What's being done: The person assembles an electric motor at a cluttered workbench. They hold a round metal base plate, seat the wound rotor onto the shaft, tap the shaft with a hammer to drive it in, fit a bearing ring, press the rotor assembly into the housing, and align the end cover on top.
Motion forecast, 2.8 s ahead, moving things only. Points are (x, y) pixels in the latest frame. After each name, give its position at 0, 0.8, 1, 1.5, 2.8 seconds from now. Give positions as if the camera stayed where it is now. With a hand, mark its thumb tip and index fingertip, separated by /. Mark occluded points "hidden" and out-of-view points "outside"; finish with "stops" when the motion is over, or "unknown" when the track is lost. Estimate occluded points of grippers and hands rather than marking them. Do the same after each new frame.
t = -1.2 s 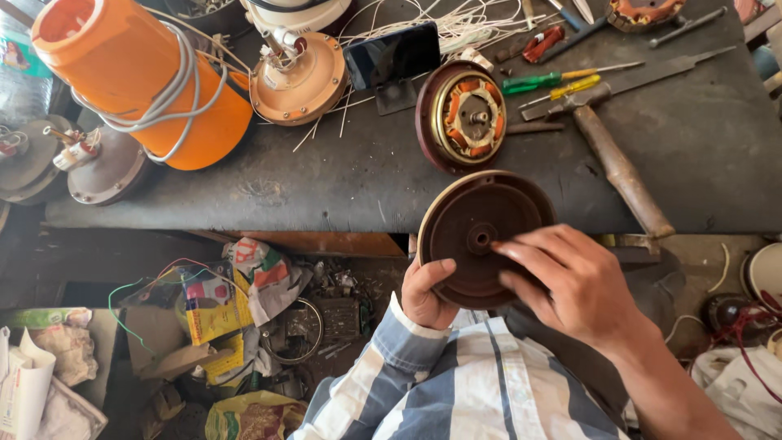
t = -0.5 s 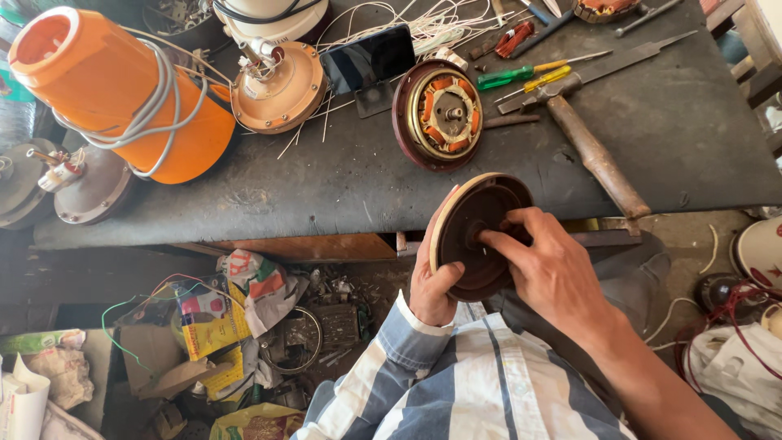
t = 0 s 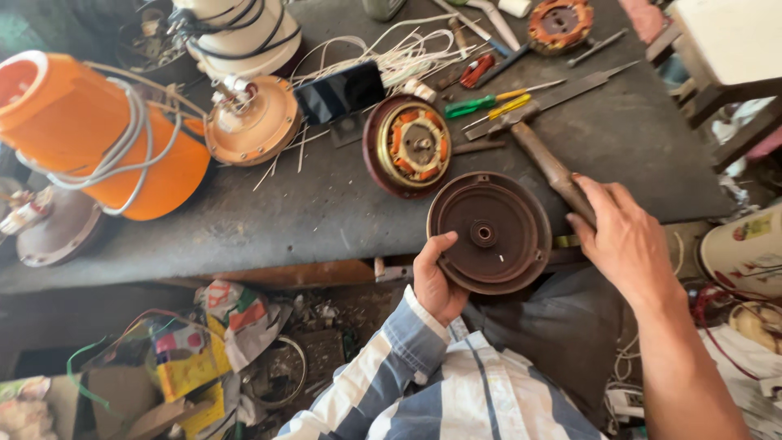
round dark brown metal motor cover: (489, 233) (543, 187) (538, 187) (538, 184) (503, 162)
hammer with wooden handle: (552, 169) (667, 149) stops
left hand: (448, 234)/(471, 218) (504, 170)/(488, 134) (500, 170)/(485, 137) (492, 166)/(489, 136) (491, 149)/(486, 146)
right hand: (574, 213)/(583, 172) (594, 226)/(611, 183) (544, 245)/(567, 189) (541, 239)/(556, 208) unknown

